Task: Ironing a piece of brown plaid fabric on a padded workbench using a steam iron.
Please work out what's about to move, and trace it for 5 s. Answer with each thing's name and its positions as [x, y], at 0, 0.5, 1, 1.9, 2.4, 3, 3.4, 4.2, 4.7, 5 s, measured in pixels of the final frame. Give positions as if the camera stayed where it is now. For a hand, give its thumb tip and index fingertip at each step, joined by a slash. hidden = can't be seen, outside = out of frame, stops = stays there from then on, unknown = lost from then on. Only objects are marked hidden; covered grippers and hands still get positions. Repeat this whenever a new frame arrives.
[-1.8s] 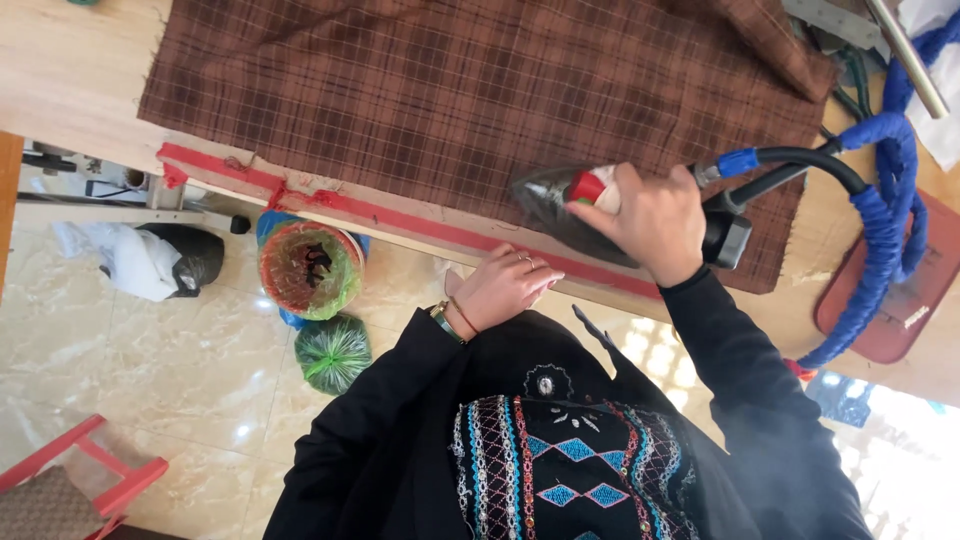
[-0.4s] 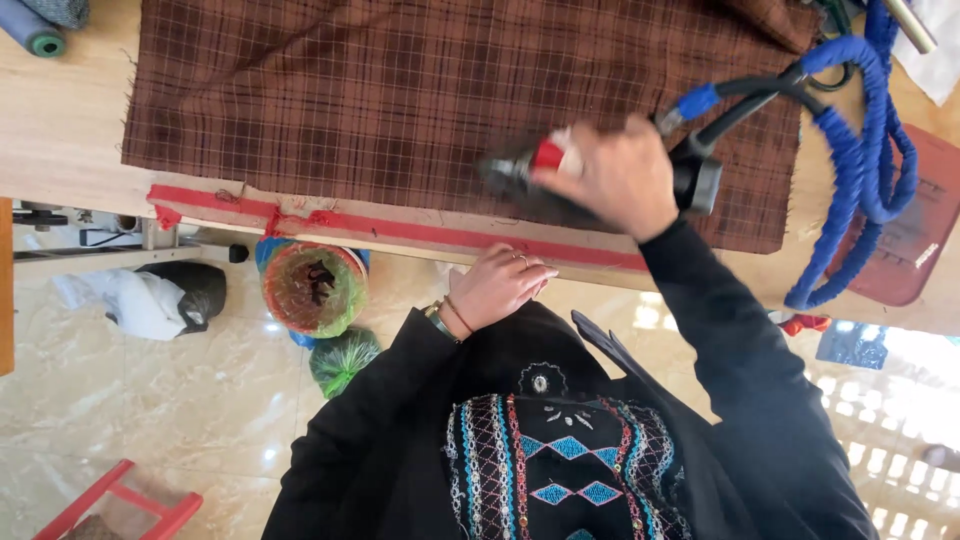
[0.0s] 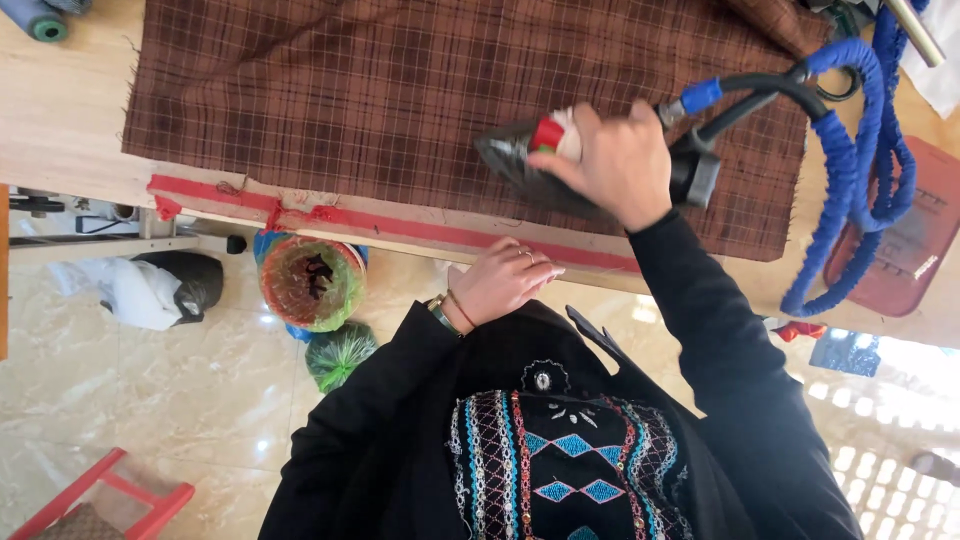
steam iron with blue hose: [591, 165] [570, 189] [620, 190] [720, 187] [660, 178] [611, 162] [608, 148] [632, 165] [623, 166] [593, 195]
left hand: [554, 278]/[553, 275] [569, 277]/[567, 273] [568, 270]/[575, 258] [576, 261]/[582, 235] [594, 272]/[595, 261] [534, 237]/[538, 208] [260, 249]/[168, 286] outside [221, 135]/[159, 112] [459, 230]/[456, 194]
right hand: [528, 166]/[580, 135] [509, 195]/[555, 165] [557, 191]/[608, 165] [667, 173]/[724, 159] [600, 178]/[654, 155] [554, 138]/[612, 111] [555, 129]/[614, 107] [598, 146]/[656, 136] [596, 147]/[632, 120] [554, 191]/[604, 173]

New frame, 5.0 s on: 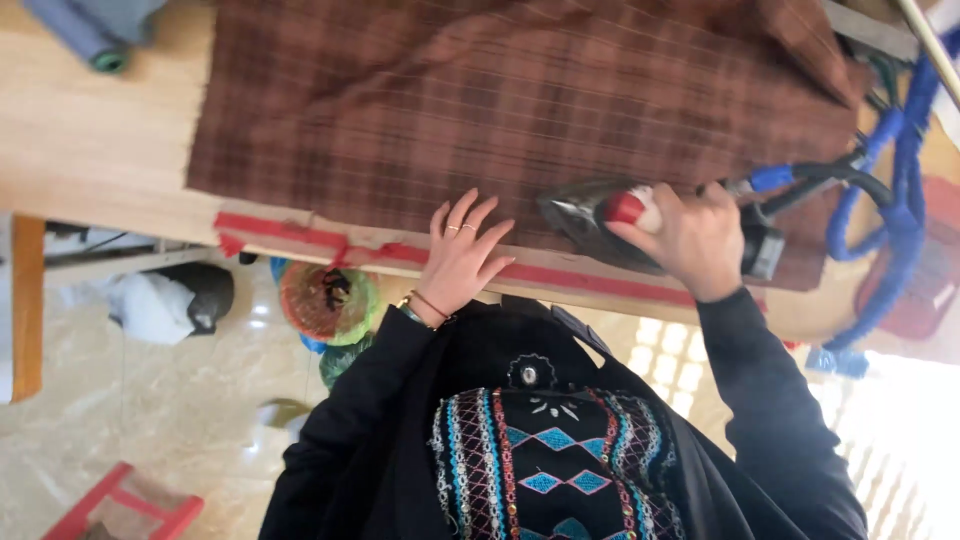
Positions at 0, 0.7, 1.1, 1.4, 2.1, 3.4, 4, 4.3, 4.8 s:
steam iron with blue hose: [651, 229] [708, 257] [799, 205] [791, 243] [780, 244] [957, 348] outside outside [917, 288]
left hand: [513, 258]/[511, 224] [563, 259]/[566, 233] [581, 274]/[586, 241] [590, 269]/[595, 238] [581, 242]/[576, 213] [624, 274]/[630, 249] [637, 269]/[649, 246] [630, 263]/[619, 263] [453, 184]/[442, 181]
right hand: [611, 225]/[661, 209] [639, 258]/[689, 245] [719, 208]/[775, 181] [709, 247]/[761, 229] [691, 249]/[743, 224] [913, 328]/[949, 336] [929, 368]/[924, 356] [959, 289]/outside unknown

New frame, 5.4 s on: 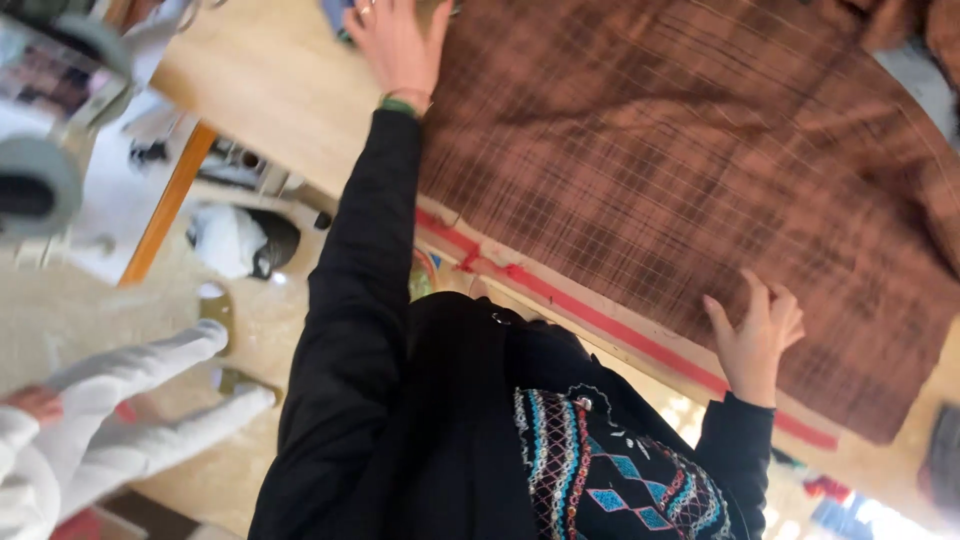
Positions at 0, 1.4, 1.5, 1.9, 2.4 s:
brown plaid fabric: [690, 187] [677, 155] [675, 162] [650, 161] [697, 162]
left hand: [449, 4]/outside [478, 110]/[451, 85] [529, 152]/[509, 112] [565, 201]/[554, 152] [490, 171]/[460, 131]
right hand: [711, 300]/[743, 273] [831, 300]/[872, 286] [831, 297]/[872, 283] [881, 244]/[928, 214] [943, 184]/outside

